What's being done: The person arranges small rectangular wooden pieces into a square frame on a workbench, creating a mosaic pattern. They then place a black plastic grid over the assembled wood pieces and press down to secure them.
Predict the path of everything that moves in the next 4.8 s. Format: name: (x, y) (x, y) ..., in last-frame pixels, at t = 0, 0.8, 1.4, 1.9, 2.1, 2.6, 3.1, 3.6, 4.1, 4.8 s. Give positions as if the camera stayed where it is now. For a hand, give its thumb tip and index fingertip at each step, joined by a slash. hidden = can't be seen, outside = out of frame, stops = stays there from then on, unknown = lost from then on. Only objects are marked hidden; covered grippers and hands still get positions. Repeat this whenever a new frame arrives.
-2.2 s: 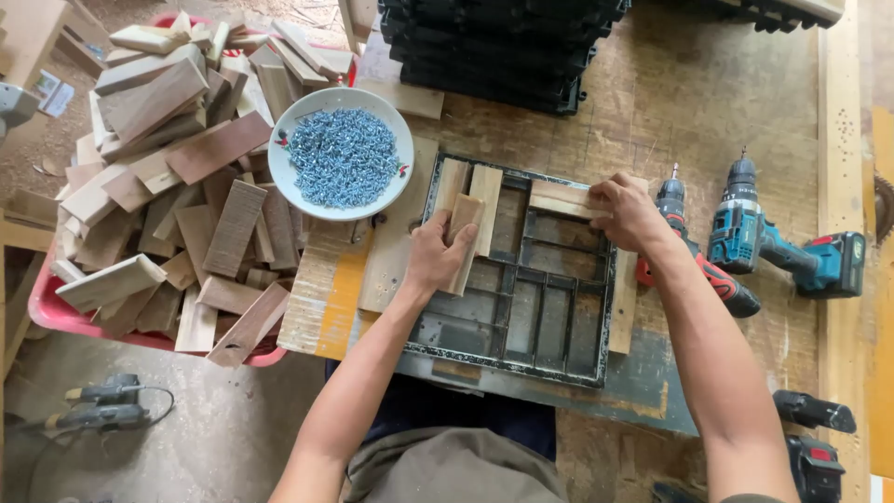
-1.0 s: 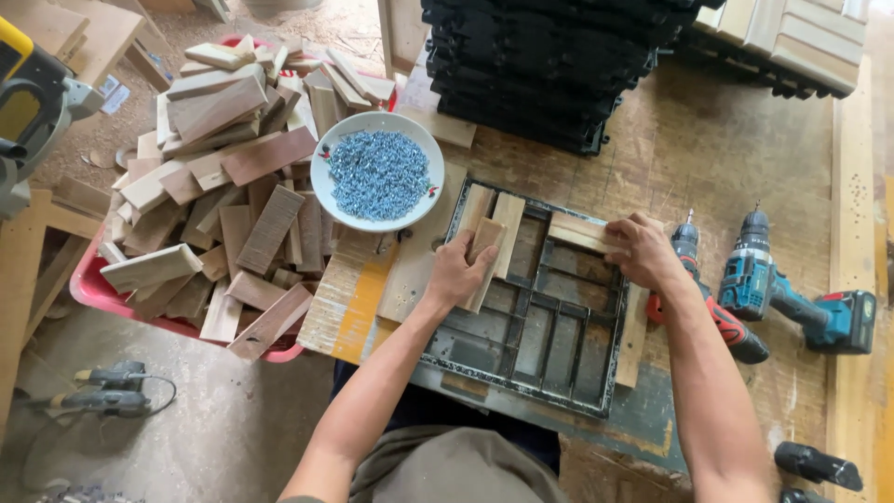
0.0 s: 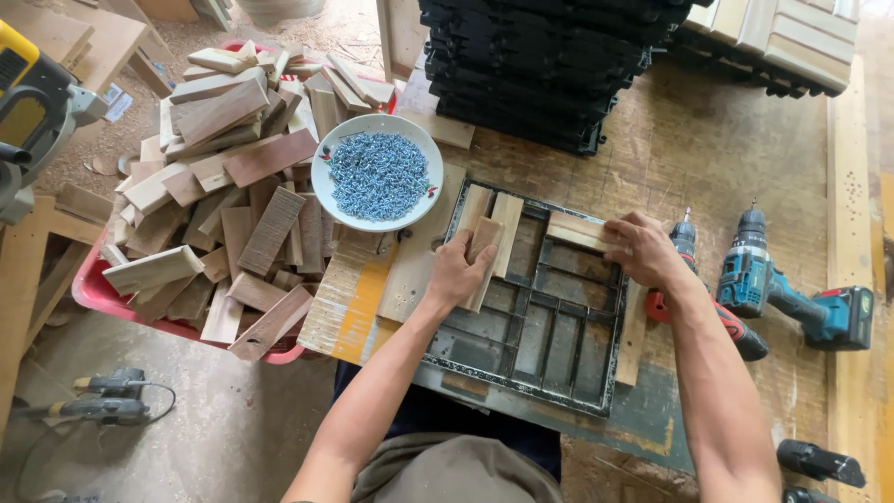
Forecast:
right hand: (607, 255)/(605, 224) (601, 254)/(604, 220) (594, 245)/(602, 214) (593, 247)/(601, 213) (596, 244)/(601, 212) (595, 250)/(599, 219) (602, 252)/(598, 223) (602, 251)/(599, 220) (611, 253)/(608, 221) (574, 216)/(579, 168)

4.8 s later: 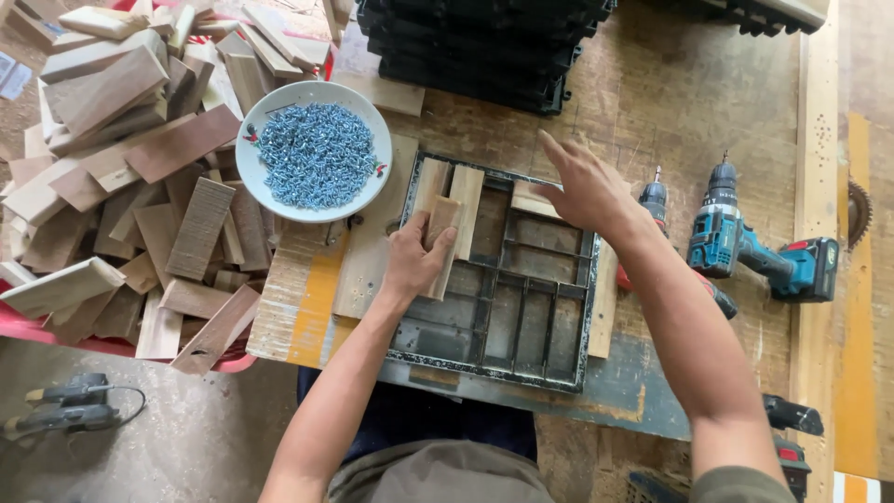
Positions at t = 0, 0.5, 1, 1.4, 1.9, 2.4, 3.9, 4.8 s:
pale wooden slat with reddish streak: (545, 201) (545, 201) (532, 193) (525, 216) (534, 218) (531, 219) (527, 222) (527, 229)
right hand: (539, 190)/(542, 134) (495, 156)/(502, 143) (526, 215)/(532, 181) (517, 240)/(522, 203) (519, 235)/(528, 203) (516, 239)/(524, 204) (524, 248)/(533, 215) (491, 201)/(506, 182)

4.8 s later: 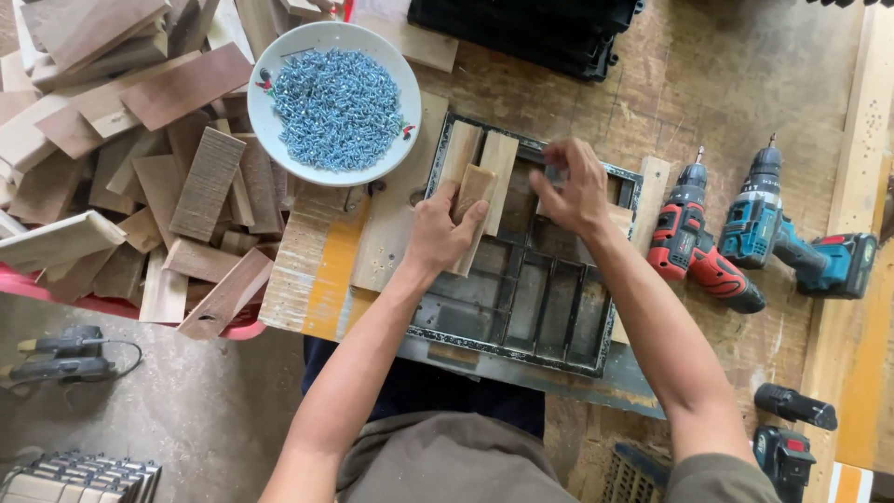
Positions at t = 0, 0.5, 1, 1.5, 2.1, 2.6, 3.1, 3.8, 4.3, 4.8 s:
pale wooden slat with reddish streak: (587, 214) (577, 256) (575, 254) (528, 184) (531, 190) (522, 196) stops
right hand: (528, 176)/(546, 156) (568, 215)/(567, 191) (536, 297)/(568, 221) (500, 229)/(528, 121) (539, 141)/(558, 139) (516, 163)/(535, 148) (517, 157)/(532, 148) (513, 180)/(521, 165) (547, 163)/(552, 128) (503, 100)/(522, 89)

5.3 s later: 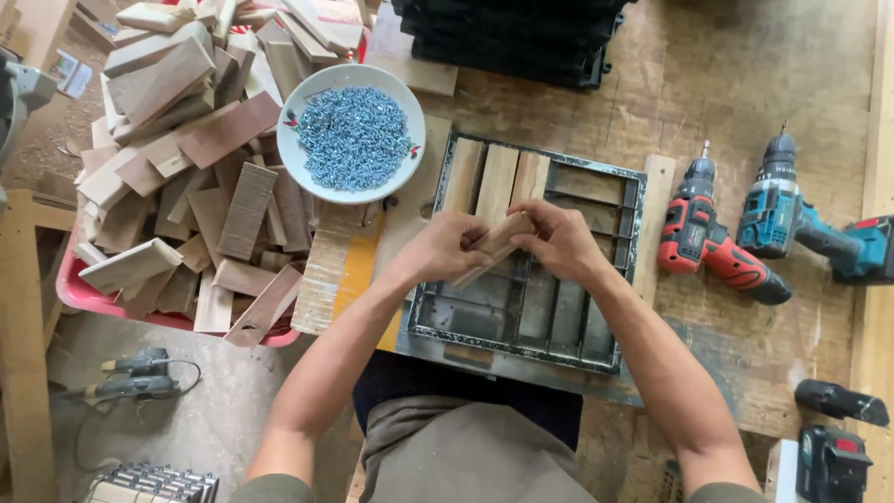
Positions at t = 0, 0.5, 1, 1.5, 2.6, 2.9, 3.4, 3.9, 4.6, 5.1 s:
tan wooden slat with orange patch: (492, 247) (480, 270) (479, 253) (479, 250) (487, 257) stops
reddish-brown wooden slat: (229, 130) (229, 130) (229, 130) (229, 130) (229, 130) (229, 130) (229, 130) (203, 98) (575, 237) (557, 265)
light yellowish wooden slat: (173, 151) (173, 151) (173, 151) (173, 151) (173, 151) (173, 151) (173, 151) (201, 137) (500, 203) (546, 214)
left hand: (489, 264)/(484, 249) (441, 274)/(451, 263) (447, 259)/(439, 223) (446, 260)/(444, 235) (486, 290)/(475, 224) (379, 192)/(343, 153) (223, 208)/(174, 191) (188, 172)/(176, 134) (488, 223)/(503, 252) (573, 217)/(559, 203)
right hand: (513, 241)/(512, 208) (513, 295)/(513, 286) (512, 277)/(514, 261) (510, 272)/(515, 252) (503, 205)/(511, 161) (462, 181)/(458, 172) (270, 165)/(241, 144) (198, 128)/(190, 102) (601, 223)/(553, 212) (570, 263)/(555, 247)

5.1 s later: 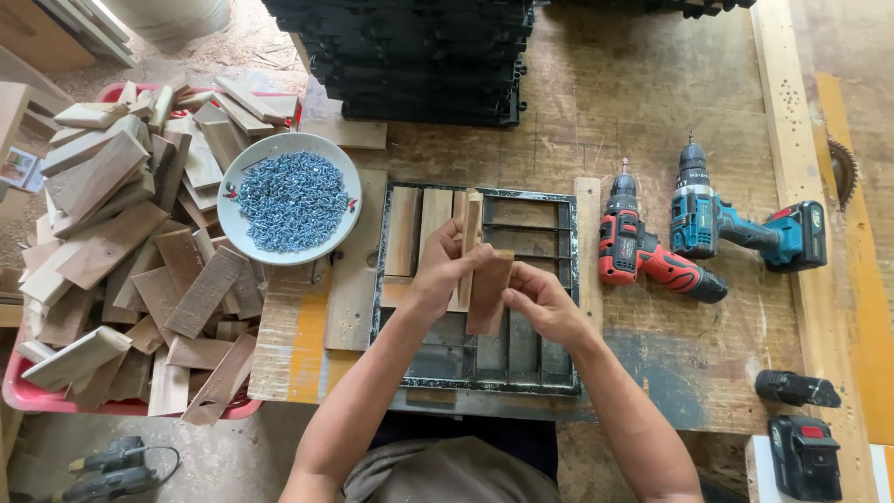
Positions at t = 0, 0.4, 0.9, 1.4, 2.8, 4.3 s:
reddish-brown wooden slat: (489, 292) (549, 212) (513, 211) (528, 207) (520, 235) (518, 233)
light yellowish wooden slat: (469, 246) (429, 222) (432, 225) (432, 223) (433, 222) (450, 222)
left hand: (494, 245)/(482, 233) (444, 221)/(435, 222) (441, 220)/(429, 218) (442, 220)/(432, 215) (440, 223)/(433, 219) (464, 229)/(440, 209)
right hand: (498, 289)/(482, 276) (543, 219)/(538, 204) (516, 238)/(517, 197) (526, 225)/(519, 202) (516, 252)/(507, 236) (493, 219)/(501, 190)

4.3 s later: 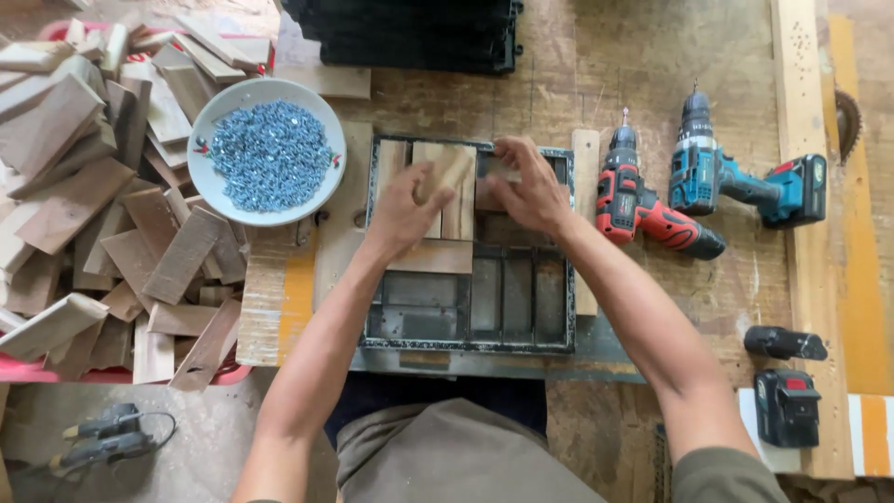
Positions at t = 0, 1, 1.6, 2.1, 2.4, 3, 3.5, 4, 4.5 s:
light yellowish wooden slat: (443, 182) (517, 229) (521, 229) stops
left hand: (457, 188)/(432, 168) (499, 254)/(487, 198) (496, 250)/(486, 194) (492, 263)/(486, 219) (497, 262)/(488, 217) (480, 277)/(439, 196) (486, 295)/(455, 195) (502, 281)/(480, 187) (505, 260)/(486, 182)
right hand: (488, 178)/(496, 147) (544, 249)/(545, 218) (544, 248)/(549, 225) (550, 254)/(545, 231) (561, 275)/(548, 233) (480, 218)/(495, 172) (499, 154)/(524, 110) (496, 197)/(500, 160) (516, 230)/(548, 184)

